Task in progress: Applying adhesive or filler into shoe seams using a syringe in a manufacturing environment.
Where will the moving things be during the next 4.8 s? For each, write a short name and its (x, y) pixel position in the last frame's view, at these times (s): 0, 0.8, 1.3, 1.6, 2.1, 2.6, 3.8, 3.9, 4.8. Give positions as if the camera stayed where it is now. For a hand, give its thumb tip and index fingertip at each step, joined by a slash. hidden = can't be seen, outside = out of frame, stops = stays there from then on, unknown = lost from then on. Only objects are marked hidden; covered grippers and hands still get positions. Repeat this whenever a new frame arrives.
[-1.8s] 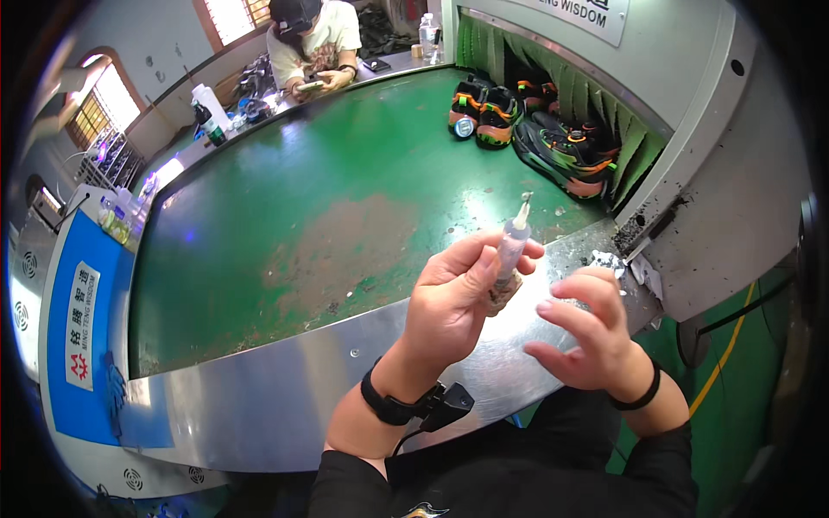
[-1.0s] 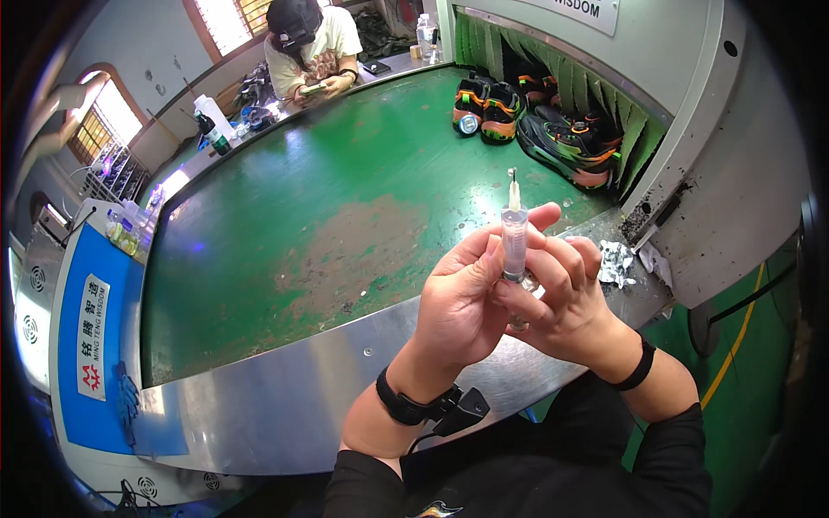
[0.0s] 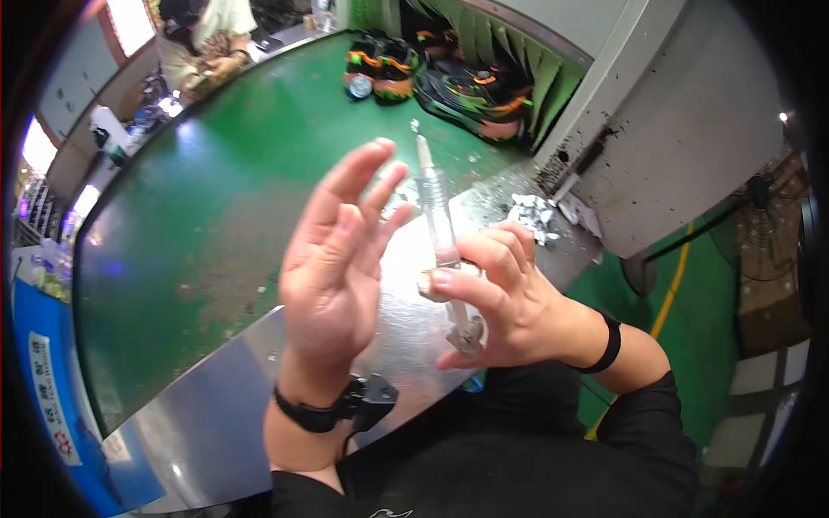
clear glue syringe: (446, 253) (544, 291) (522, 287) (513, 281) stops
black filler syringe: (586, 161) (586, 161) (586, 161) (586, 161) (586, 161) (586, 161) (602, 181) (609, 175) (660, 185)
crumpled stained white tissue: (532, 216) (532, 216) (532, 216) (532, 216) (534, 218) (571, 226) (583, 229) stops
left hand: (343, 203)/(370, 146) (381, 211)/(367, 157) (399, 226)/(386, 169) (436, 254)/(418, 168) (474, 454)/(430, 246) (417, 382)/(354, 185) (279, 428)/(258, 378) (270, 424)/(246, 374) (342, 355)/(332, 309)
right hand: (453, 361)/(431, 285) (571, 373)/(531, 311) (553, 368)/(512, 309) (546, 315)/(528, 251) (554, 231)/(540, 219) (581, 244)/(578, 236) (596, 175)/(596, 174) (596, 169)/(598, 180) (569, 199)/(579, 180)

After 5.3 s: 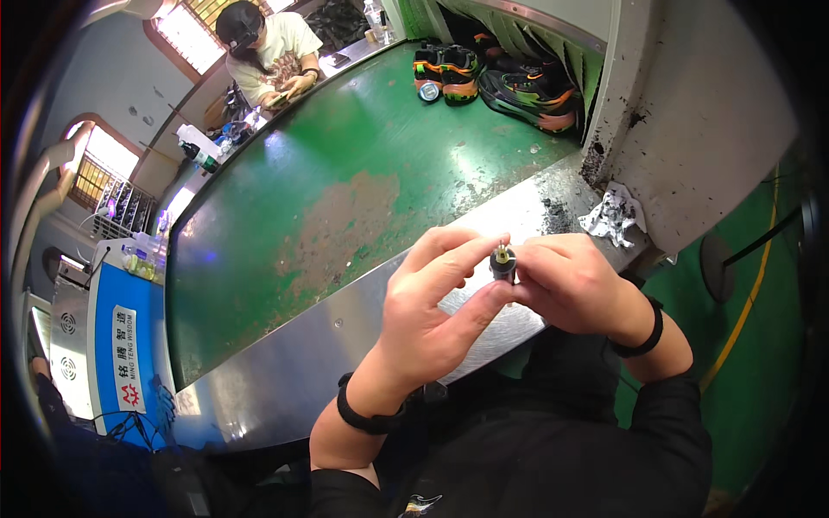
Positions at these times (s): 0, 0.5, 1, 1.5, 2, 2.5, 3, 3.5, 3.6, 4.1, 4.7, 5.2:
black filler syringe: (503, 264) (548, 308) (518, 312) (512, 351) (489, 397) (494, 349) (482, 356) (494, 342) (497, 340) (495, 350) (499, 340) (481, 327)
left hand: (509, 293)/(500, 236) (538, 299)/(539, 271) (514, 291)/(503, 288) (487, 327)/(499, 289) (515, 370)/(514, 347) (456, 331)/(448, 325) (457, 339)/(457, 307) (409, 309)/(415, 297) (402, 303)/(416, 292) (490, 340)/(486, 318) (334, 286)/(356, 285) (496, 333)/(497, 299)
right hand: (504, 299)/(504, 265) (519, 339)/(518, 303) (510, 339)/(516, 309) (507, 362)/(504, 343) (507, 380)/(499, 360) (499, 361)/(494, 338) (495, 355)/(497, 329) (496, 352)/(498, 327) (498, 353)/(501, 328) (498, 353)/(499, 330) (498, 353)/(500, 329) (485, 345)/(482, 313)

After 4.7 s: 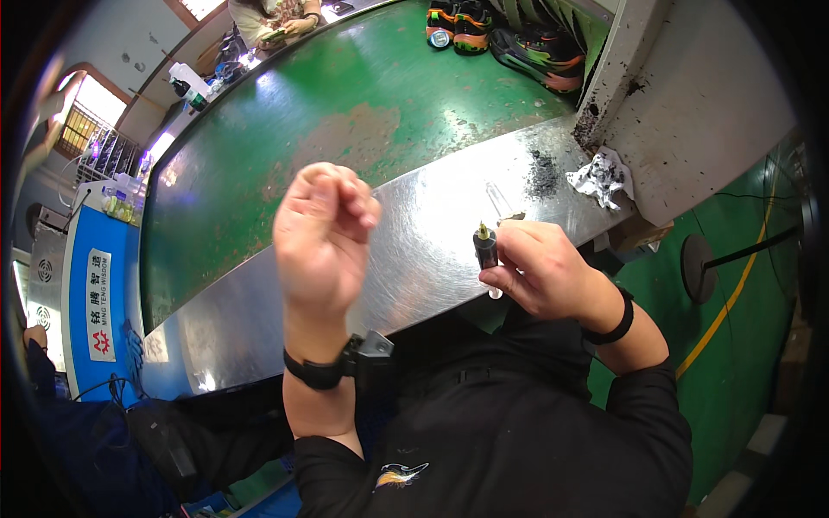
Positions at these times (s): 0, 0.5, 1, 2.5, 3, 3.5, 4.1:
black filler syringe: (487, 253) (471, 230) (471, 171) (506, 157) (503, 157) (498, 159) (500, 166)
left hand: (317, 178)/(341, 179) (484, 247)/(486, 213) (494, 192)/(496, 144) (531, 181)/(527, 134) (525, 182)/(522, 137) (522, 184)/(520, 139) (518, 185)/(510, 111)
right hand: (481, 279)/(486, 251) (469, 267)/(469, 228) (484, 260)/(452, 240) (484, 234)/(483, 225) (502, 225)/(462, 224) (483, 236)/(481, 226) (495, 230)/(468, 226)

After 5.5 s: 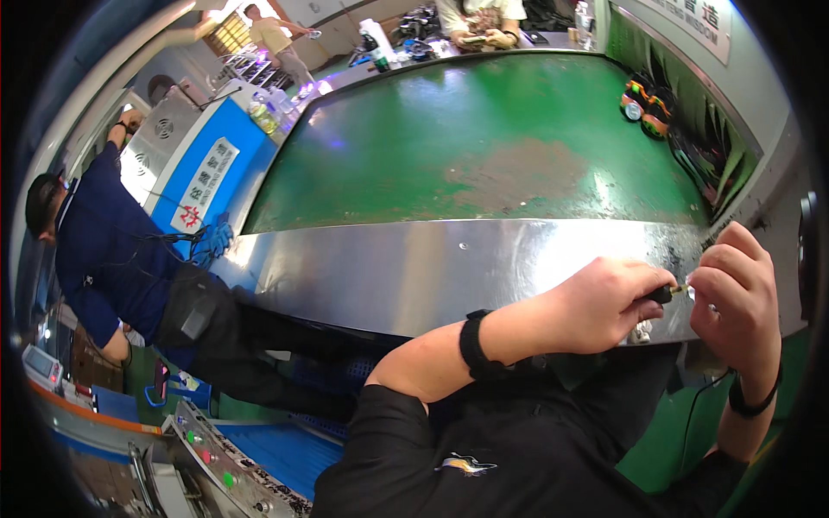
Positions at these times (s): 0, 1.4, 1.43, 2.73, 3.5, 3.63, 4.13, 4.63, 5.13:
black filler syringe: (655, 297) (636, 244) (638, 242) (640, 236) (702, 284) (701, 281) (700, 254) (690, 280) (685, 298)
left hand: (647, 315)/(668, 281) (649, 254)/(651, 217) (650, 250)/(651, 212) (665, 243)/(664, 215) (521, 252)/(531, 255) (508, 271)/(515, 273) (526, 278)/(528, 281) (571, 257)/(579, 254) (568, 212)/(574, 204)
right hand: (699, 287)/(701, 281) (656, 290)/(668, 266) (651, 298)/(665, 267) (602, 310)/(607, 280) (664, 352)/(694, 289) (668, 345)/(696, 284) (669, 307)/(695, 254) (692, 342)/(685, 286) (683, 325)/(680, 310)

